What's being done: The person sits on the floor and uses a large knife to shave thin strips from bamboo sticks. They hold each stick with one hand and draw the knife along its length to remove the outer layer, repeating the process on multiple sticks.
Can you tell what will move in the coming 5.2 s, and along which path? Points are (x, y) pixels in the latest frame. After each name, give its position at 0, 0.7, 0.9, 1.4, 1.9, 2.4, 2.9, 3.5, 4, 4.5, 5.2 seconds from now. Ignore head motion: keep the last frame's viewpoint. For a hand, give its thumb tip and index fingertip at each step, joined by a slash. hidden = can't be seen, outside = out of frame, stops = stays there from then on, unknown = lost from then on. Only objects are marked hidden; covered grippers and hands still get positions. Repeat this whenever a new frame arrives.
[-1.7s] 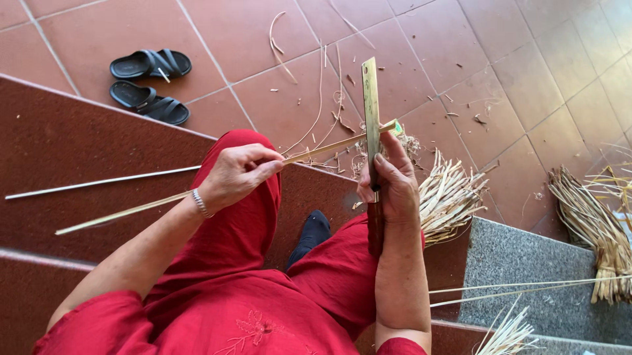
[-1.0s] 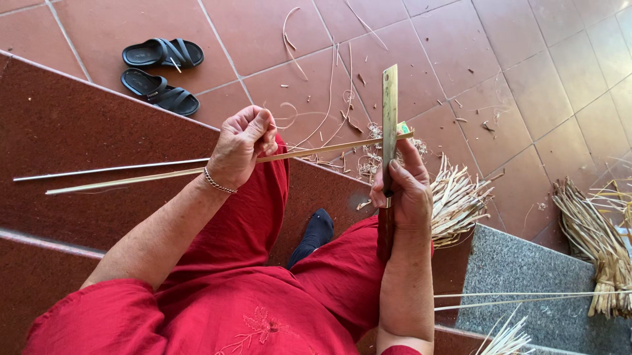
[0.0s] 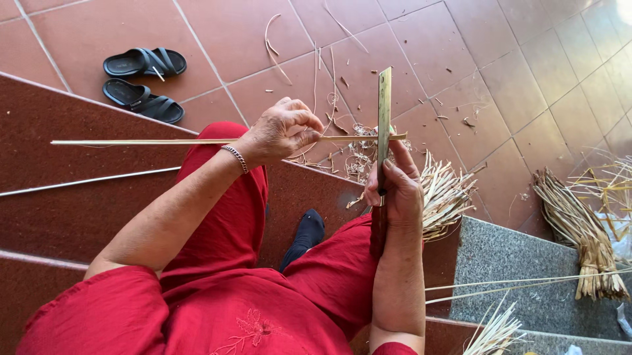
cleaver with wooden handle: (382, 158) (361, 161) (384, 160) (386, 162) (325, 161) (367, 157) (423, 182) (347, 172) (354, 170) (377, 168) (359, 163)
long flat bamboo strip: (232, 141) (210, 155) (221, 149) (215, 114) (216, 111) (202, 90) (311, 94) (452, 132) (426, 145) (389, 157) (332, 157)
left hand: (319, 139)/(321, 129) (287, 45)/(291, 50) (262, 45)/(261, 46) (291, 124)/(300, 119) (303, 120)/(308, 112) (300, 111)/(307, 111) (316, 113)/(319, 98) (327, 167)/(331, 161) (304, 175)/(308, 169) (255, 184)/(260, 179) (314, 204)/(328, 162)
right hand: (389, 164)/(390, 133) (369, 163)/(368, 134) (390, 161)/(392, 133) (394, 163)/(393, 134) (332, 163)/(358, 129) (369, 157)/(385, 130) (430, 174)/(442, 151) (354, 176)/(353, 155) (361, 175)/(361, 158) (384, 169)/(382, 160) (364, 167)/(365, 152)

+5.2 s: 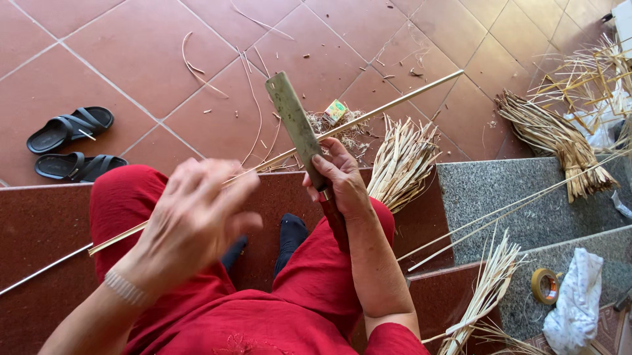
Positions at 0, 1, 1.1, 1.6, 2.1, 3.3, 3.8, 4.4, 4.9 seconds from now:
cleaver with wooden handle: (310, 155) (380, 160) (374, 174) (321, 225) (323, 218) (292, 238) (292, 239) (291, 240) (300, 243)
long flat bamboo strip: (281, 158) (159, 194) (161, 198) (167, 209) (153, 234) (166, 225) (166, 226) (167, 228) (174, 228)
left hand: (260, 216)/(255, 171) (128, 221)/(131, 214) (136, 213)/(142, 211) (166, 209)/(169, 210) (110, 243)/(114, 242) (258, 224)/(259, 222) (260, 225)/(260, 224) (263, 230)/(262, 229) (268, 234)/(268, 232)
right hand: (316, 157)/(313, 142) (385, 143)/(378, 125) (384, 156)/(373, 135) (329, 223)/(301, 201) (348, 206)/(308, 212) (313, 233)/(272, 216) (314, 234)/(270, 220) (313, 240)/(271, 220) (324, 246)/(278, 223)

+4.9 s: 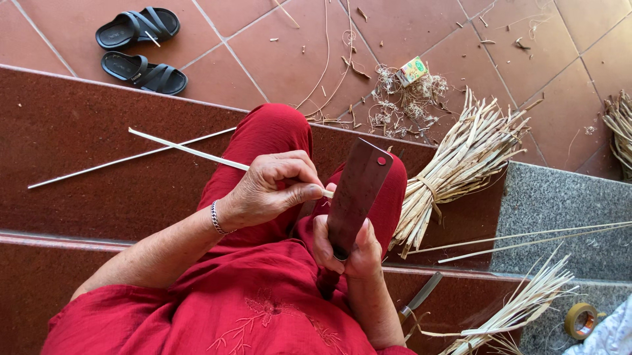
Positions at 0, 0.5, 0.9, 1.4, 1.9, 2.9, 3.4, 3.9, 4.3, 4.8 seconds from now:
cleaver with wooden handle: (349, 212) (348, 213) (345, 213) (356, 209) (340, 198) (363, 202) (345, 197) (362, 200) (351, 203) (373, 206)
long flat bamboo strip: (229, 163) (230, 163) (230, 162) (220, 162) (225, 166) (239, 178) (300, 186) (297, 188) (346, 198) (368, 202)
left hand: (319, 194)/(319, 192) (321, 195)/(318, 193) (324, 203)/(321, 199) (314, 195)/(311, 190) (324, 192)/(323, 192) (276, 183)/(276, 187) (319, 192)/(318, 193) (275, 189)/(276, 190) (307, 194)/(305, 197) (282, 187)/(281, 190)
right hand: (373, 222)/(330, 184) (369, 225)/(328, 186) (366, 228)/(327, 191) (378, 215)/(324, 185) (366, 200)/(318, 210) (388, 202)/(342, 179) (367, 200)/(324, 180) (384, 204)/(337, 179) (374, 206)/(320, 185) (395, 215)/(350, 180)

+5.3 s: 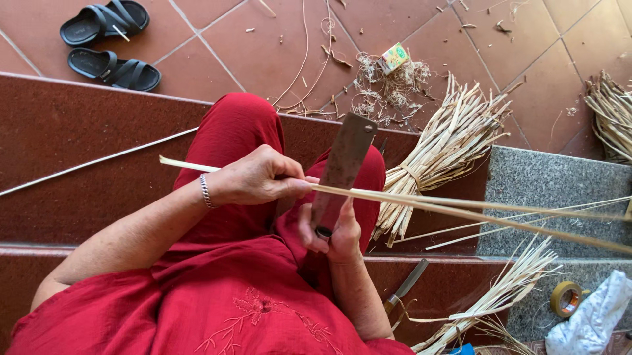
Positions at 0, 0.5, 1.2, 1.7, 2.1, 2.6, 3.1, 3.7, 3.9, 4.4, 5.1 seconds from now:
cleaver with wooden handle: (336, 192) (414, 71) (324, 99) (346, 72) (358, 59) (359, 53) (422, 50) (445, 70) (447, 79) (411, 93) (321, 133)
long flat bamboo strip: (385, 197) outside (318, 82) (300, 108) (265, 140) (246, 158) (153, 158) (159, 186) (158, 187) (153, 163) (358, 77)
thin split bamboo strip: hidden hidden hidden hidden hidden hidden (146, 162) (151, 189) (146, 191) (180, 130) (180, 130)
left hand: (307, 189)/(305, 190) (341, 155)/(352, 135) (284, 108)/(285, 112) (288, 119)/(287, 126) (259, 147)/(261, 154) (225, 181)/(230, 189) (184, 131)/(177, 132) (176, 153)/(178, 154) (167, 149)/(171, 151) (160, 141)/(164, 140) (255, 144)/(264, 149)
right hand: (355, 196)/(308, 176) (417, 34)/(416, 29) (316, 110)/(338, 82) (341, 77)/(356, 66) (354, 64)/(367, 60) (359, 55)/(372, 57) (415, 64)/(427, 59) (459, 81)/(432, 71) (460, 79)/(436, 72) (415, 91)/(412, 96) (323, 133)/(320, 97)

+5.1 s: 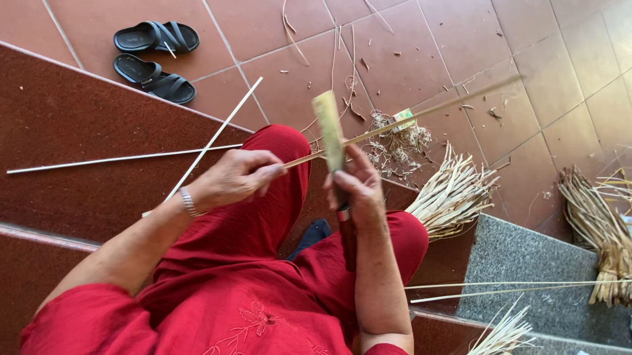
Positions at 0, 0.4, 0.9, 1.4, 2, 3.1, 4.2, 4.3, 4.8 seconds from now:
cleaver with wooden handle: (338, 173) (342, 179) (311, 185) (302, 187) (314, 180) (288, 184) (300, 182) (300, 182) (340, 168)
long flat bamboo strip: (380, 131) (393, 132) (373, 127) (383, 126) (375, 133) (383, 115) (367, 135) (362, 135) (329, 161)
left hand: (276, 171)/(282, 176) (268, 185)/(274, 187) (269, 182)/(275, 188) (270, 186)/(275, 193) (247, 196)/(253, 208) (265, 180)/(271, 179) (257, 190)/(260, 199) (255, 192)/(257, 200) (227, 205)/(228, 214)
right hand: (340, 173)/(342, 141) (342, 173)/(338, 147) (312, 181)/(314, 164) (304, 187)/(303, 170) (318, 180)/(319, 164) (291, 181)/(296, 168) (305, 182)/(305, 170) (307, 180)/(309, 169) (341, 165)/(345, 156)

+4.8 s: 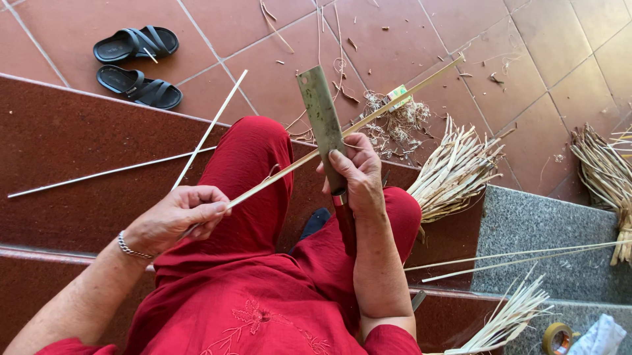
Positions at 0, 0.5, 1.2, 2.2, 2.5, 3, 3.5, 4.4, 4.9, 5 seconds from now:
cleaver with wooden handle: (333, 156) (295, 173) (296, 173) (333, 163) (332, 163) (320, 164) (308, 169) (349, 154) (307, 169) (294, 175)
long flat bamboo strip: (321, 150) (306, 150) (300, 152) (303, 157) (297, 161) (295, 156) (296, 167) (273, 177) (273, 173) (264, 178)
left hand: (224, 206)/(226, 214) (261, 183)/(262, 187) (251, 186)/(252, 191) (259, 160)/(260, 166) (222, 115)/(232, 126) (283, 161)/(284, 148) (282, 171)/(290, 174) (242, 191)/(247, 200) (253, 182)/(259, 185) (263, 178)/(269, 179)
right hand: (333, 152)/(337, 143) (300, 168)/(303, 158) (297, 170)/(299, 154) (335, 157)/(334, 139) (335, 158)/(335, 140) (322, 161)/(324, 145) (313, 168)/(312, 155) (352, 149)/(351, 134) (309, 164)/(310, 153) (297, 171)/(298, 159)

